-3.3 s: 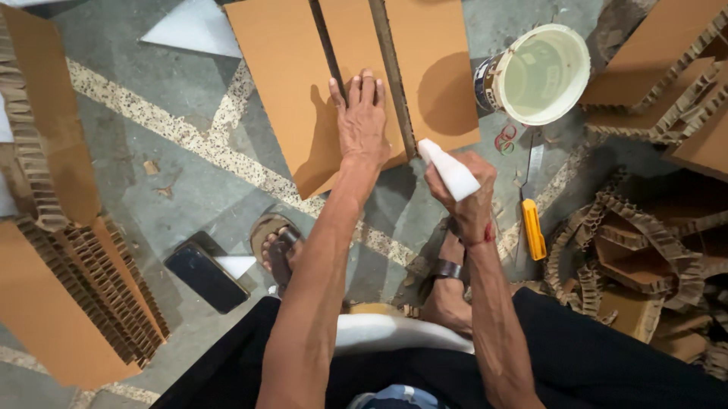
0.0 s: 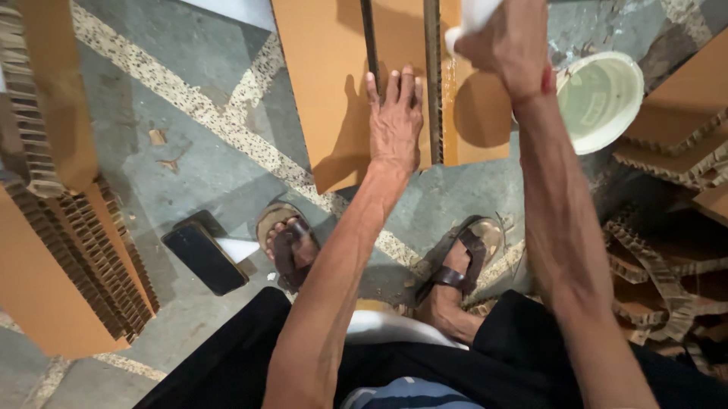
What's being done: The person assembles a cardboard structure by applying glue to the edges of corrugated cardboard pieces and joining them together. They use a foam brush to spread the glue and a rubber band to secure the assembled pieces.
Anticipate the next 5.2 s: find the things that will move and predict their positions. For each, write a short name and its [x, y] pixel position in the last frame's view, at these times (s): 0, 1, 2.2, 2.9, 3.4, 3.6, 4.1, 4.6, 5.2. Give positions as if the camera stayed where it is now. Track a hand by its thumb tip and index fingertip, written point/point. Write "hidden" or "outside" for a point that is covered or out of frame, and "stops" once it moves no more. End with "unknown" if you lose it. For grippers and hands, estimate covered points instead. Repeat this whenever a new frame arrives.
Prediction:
white foam glue applicator strip: [472, 17] [468, 30] [482, 163] [496, 34] [489, 62] [486, 73] [479, 99] [505, 103] [538, 157]
left hand: [404, 130]/[413, 74] [404, 130]/[415, 72] [409, 128]/[417, 70] [408, 116]/[416, 65] [402, 133]/[410, 73] [399, 133]/[410, 72] [411, 124]/[416, 68] [405, 126]/[412, 66] [419, 145]/[409, 70]
right hand: [464, 30]/[483, 26] [447, 45]/[472, 32] [466, 175]/[481, 168] [470, 43]/[497, 39] unknown

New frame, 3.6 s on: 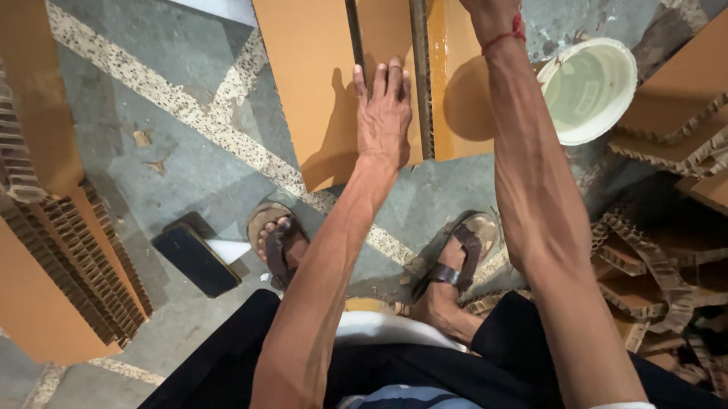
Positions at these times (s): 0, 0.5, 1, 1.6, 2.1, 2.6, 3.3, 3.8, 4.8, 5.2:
grooved brown honeycomb cardboard panel: [383, 55] [388, 68] [387, 65] [386, 57] [395, 53] [389, 51] [396, 75] [406, 77] [398, 74] [392, 73]
white foam glue applicator strip: [476, 70] [469, 97] [495, 101] [528, 155] [625, 94] [609, 95] [644, 137] [540, 167] [447, 186] [440, 129]
left hand: [391, 133]/[400, 71] [402, 123]/[405, 67] [396, 126]/[402, 65] [411, 145]/[399, 69] [322, 95]/[273, 69] [302, 87]/[292, 84] [315, 91]/[330, 105] [339, 100]/[336, 103] [343, 99]/[316, 108] [346, 106]/[315, 113]

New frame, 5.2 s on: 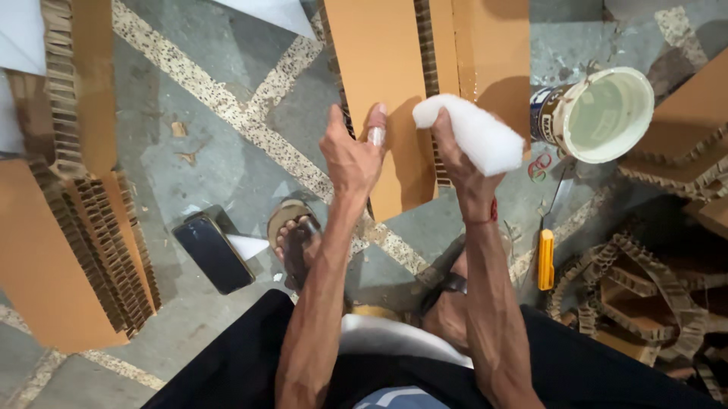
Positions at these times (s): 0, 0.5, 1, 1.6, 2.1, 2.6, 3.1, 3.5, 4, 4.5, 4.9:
grooved brown honeycomb cardboard panel: [427, 80] [423, 80] [427, 87] [435, 89] [434, 87] [429, 89] [434, 87] [439, 87] [437, 84] [439, 90] [441, 95]
white foam glue applicator strip: [472, 133] outside outside [544, 39] [496, 53] [585, 89] [660, 120] [613, 113] [697, 137] [650, 112] [512, 92]
left hand: [382, 108]/[349, 114] [384, 109]/[356, 116] [386, 112]/[355, 118] [387, 114]/[360, 113] [387, 117]/[361, 112] [385, 116]/[361, 111] stops
right hand: [439, 112]/[453, 111] outside [432, 27]/[454, 15] [485, 60]/[498, 51] [456, 84]/[484, 55] unknown

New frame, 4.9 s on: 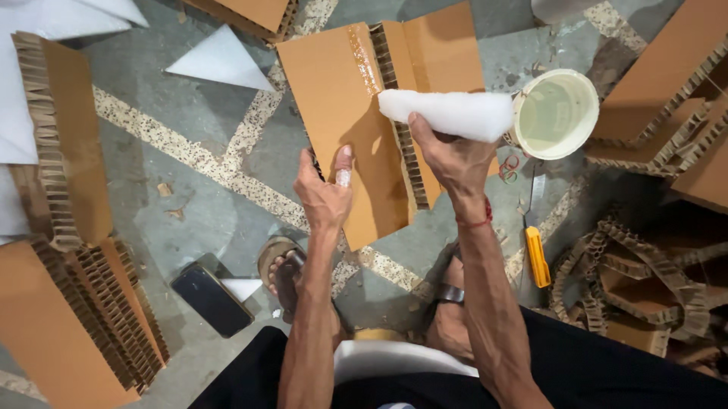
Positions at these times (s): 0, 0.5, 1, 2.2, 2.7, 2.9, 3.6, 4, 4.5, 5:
white foam glue applicator strip: [448, 114] [424, 32] [430, 14] [425, 93] [441, 85] [432, 139] [433, 112] [438, 132] [469, 194] [461, 205]
left hand: [347, 148]/[327, 147] [352, 151]/[331, 151] [354, 148]/[332, 146] [355, 148]/[333, 149] [355, 149]/[331, 145] [354, 148]/[331, 147] [352, 146]/[331, 144] [348, 145]/[328, 146] [340, 140]/[324, 143] [333, 134]/[315, 137]
right hand: [412, 118]/[428, 108] [385, 33]/[398, 26] [390, 8]/[409, 6] [396, 121]/[418, 94] [406, 103]/[416, 89] [397, 158]/[411, 135] [408, 132]/[418, 123] [403, 140]/[421, 125] [431, 211]/[444, 188] [426, 193]/[434, 172]

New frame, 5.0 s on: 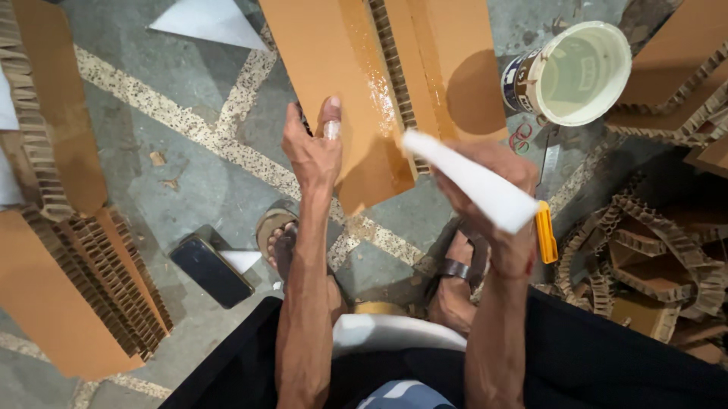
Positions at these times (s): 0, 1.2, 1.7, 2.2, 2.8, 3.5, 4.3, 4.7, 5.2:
white foam glue applicator strip: [472, 182] [476, 170] [456, 170] [451, 164] [437, 73] [433, 104] [387, 16] [438, 159] [443, 78]
left hand: [333, 100]/[314, 103] [332, 96]/[311, 99] [333, 95]/[301, 95] [337, 101]/[315, 108] [345, 100]/[322, 108] [345, 103]/[323, 105] [345, 107]/[324, 107] [339, 101]/[299, 100] [334, 99]/[314, 105]
right hand: [434, 167]/[444, 145] [436, 204]/[458, 171] [414, 192]/[437, 169] [408, 171]/[430, 159] [393, 78]/[429, 52] [403, 132]/[422, 109] [399, 41]/[417, 29] [416, 186]/[426, 169] [405, 99]/[419, 83]

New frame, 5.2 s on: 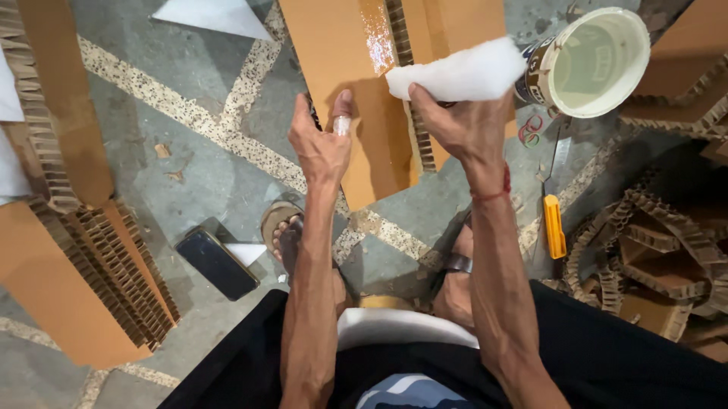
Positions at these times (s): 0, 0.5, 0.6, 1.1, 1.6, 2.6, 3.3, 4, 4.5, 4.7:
grooved brown honeycomb cardboard panel: [400, 74] [411, 68] [407, 74] [410, 76] [411, 70] [415, 67] [394, 58] [397, 74] [402, 84] [402, 91]
white foam glue applicator strip: [457, 75] [581, 154] [639, 164] [612, 157] [607, 158] [590, 158] stops
left hand: [347, 95]/[326, 100] [346, 93]/[319, 99] [346, 92]/[323, 99] [354, 91]/[326, 92] [361, 96]/[325, 76] [383, 106]/[339, 66] [385, 104]/[341, 63] [377, 106]/[342, 61] stops
right hand: [418, 96]/[432, 80] [525, 165]/[529, 156] [615, 162]/[601, 152] [613, 169]/[600, 155] [598, 176]/[570, 157] [458, 140]/[491, 133] [427, 103]/[460, 34] [421, 118]/[459, 60] [421, 115]/[464, 66] [419, 116]/[464, 67]

